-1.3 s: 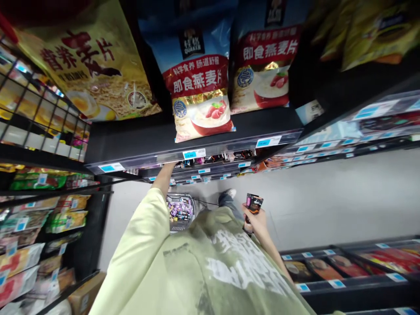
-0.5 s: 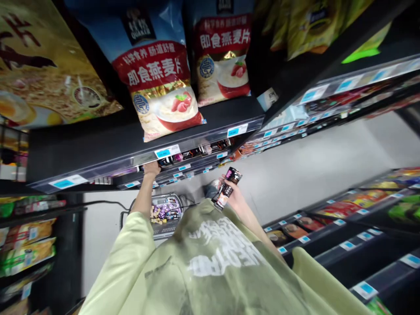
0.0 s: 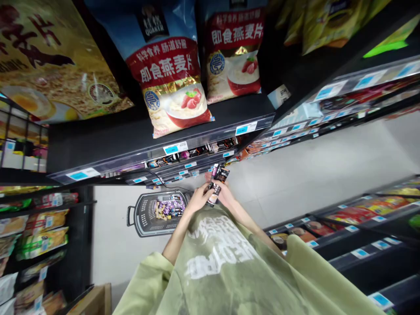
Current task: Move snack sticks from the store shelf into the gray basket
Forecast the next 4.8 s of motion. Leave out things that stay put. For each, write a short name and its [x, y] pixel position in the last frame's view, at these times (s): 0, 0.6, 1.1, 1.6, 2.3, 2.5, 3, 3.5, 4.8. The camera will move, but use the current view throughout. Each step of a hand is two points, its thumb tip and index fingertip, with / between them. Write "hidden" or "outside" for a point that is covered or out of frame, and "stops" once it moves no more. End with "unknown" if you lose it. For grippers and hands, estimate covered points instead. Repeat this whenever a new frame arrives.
black snack stick: [219, 182] [228, 180] [240, 183] [242, 187] [233, 182] [219, 181] [215, 173] [220, 147] hidden
black snack stick: [213, 179] [212, 175] [197, 151] [195, 149] hidden hidden hidden hidden hidden
left hand: [213, 190]/[215, 187] [214, 183]/[216, 172] [197, 157]/[200, 148] [197, 153]/[196, 146] [228, 192]/[228, 191] [217, 187]/[216, 188] [206, 192]/[209, 188] [194, 219]/[195, 213] unknown
right hand: [212, 180]/[211, 175] [217, 175]/[220, 177] [234, 174]/[234, 175] [240, 177]/[240, 179] [240, 169]/[234, 179] [223, 178]/[227, 173] [219, 173]/[214, 171] [224, 152]/[223, 144] [182, 215]/[183, 215]

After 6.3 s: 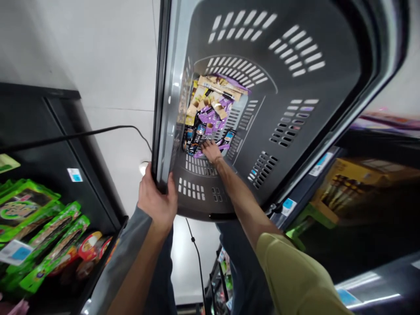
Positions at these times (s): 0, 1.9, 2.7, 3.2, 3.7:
bunch of purple snack sticks: [211, 127] [226, 162] hidden hidden hidden
right hand: [203, 150]/[200, 148] [223, 144]/[229, 152] unknown

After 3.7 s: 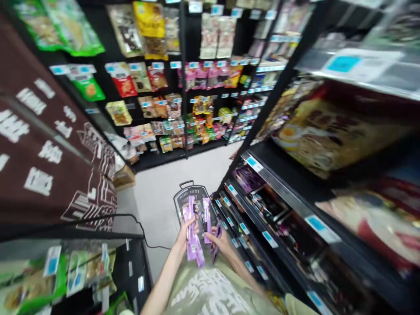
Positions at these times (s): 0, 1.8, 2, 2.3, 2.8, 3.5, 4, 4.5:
bunch of purple snack sticks: [196, 232] [258, 291] [268, 300] [267, 301] [235, 255] [196, 207] [205, 191] [205, 192]
purple snack stick: hidden hidden hidden hidden [259, 287] [247, 193] [245, 181] [242, 170]
left hand: [198, 218]/[199, 220] [267, 290]/[256, 281] [277, 297]/[267, 286] [282, 297]/[270, 291] [246, 248]/[236, 243] [204, 202]/[200, 199] [211, 187]/[204, 185] [211, 186]/[205, 186]
right hand: [206, 234]/[207, 234] [274, 303]/[267, 307] [279, 308]/[270, 314] [282, 299]/[266, 295] [255, 270]/[251, 271] [246, 198]/[247, 197] unknown

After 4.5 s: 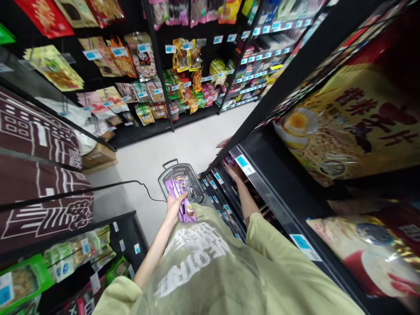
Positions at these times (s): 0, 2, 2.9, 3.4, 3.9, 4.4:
purple snack stick: hidden hidden [210, 195] [232, 165] [227, 166] hidden
left hand: [187, 192]/[182, 188] [189, 197]/[188, 194] [189, 193]/[184, 189] [187, 192]/[182, 189] [183, 189]/[181, 189] [185, 189]/[187, 187]
right hand: [225, 163]/[226, 160] [229, 162]/[230, 163] [203, 187]/[206, 188] [235, 166]/[236, 164] [228, 168]/[235, 165] [209, 180]/[207, 180]

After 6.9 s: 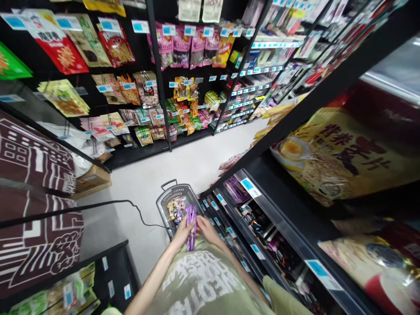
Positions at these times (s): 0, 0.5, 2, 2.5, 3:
bunch of purple snack sticks: [191, 227] hidden [193, 217] [188, 219] [191, 229]
purple snack stick: hidden [201, 216] [222, 215] [228, 202] [233, 190]
right hand: [199, 216]/[196, 221] [200, 203]/[198, 211] [217, 205]/[218, 203] unknown

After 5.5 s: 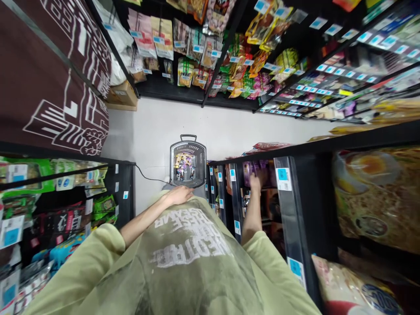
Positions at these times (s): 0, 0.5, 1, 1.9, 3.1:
left hand: [195, 194]/[197, 191] [176, 201]/[176, 200] unknown
right hand: [249, 172]/[248, 168] [189, 201]/[188, 197] [193, 193]/[193, 191] [188, 176]/[188, 177] [180, 175]/[183, 174]

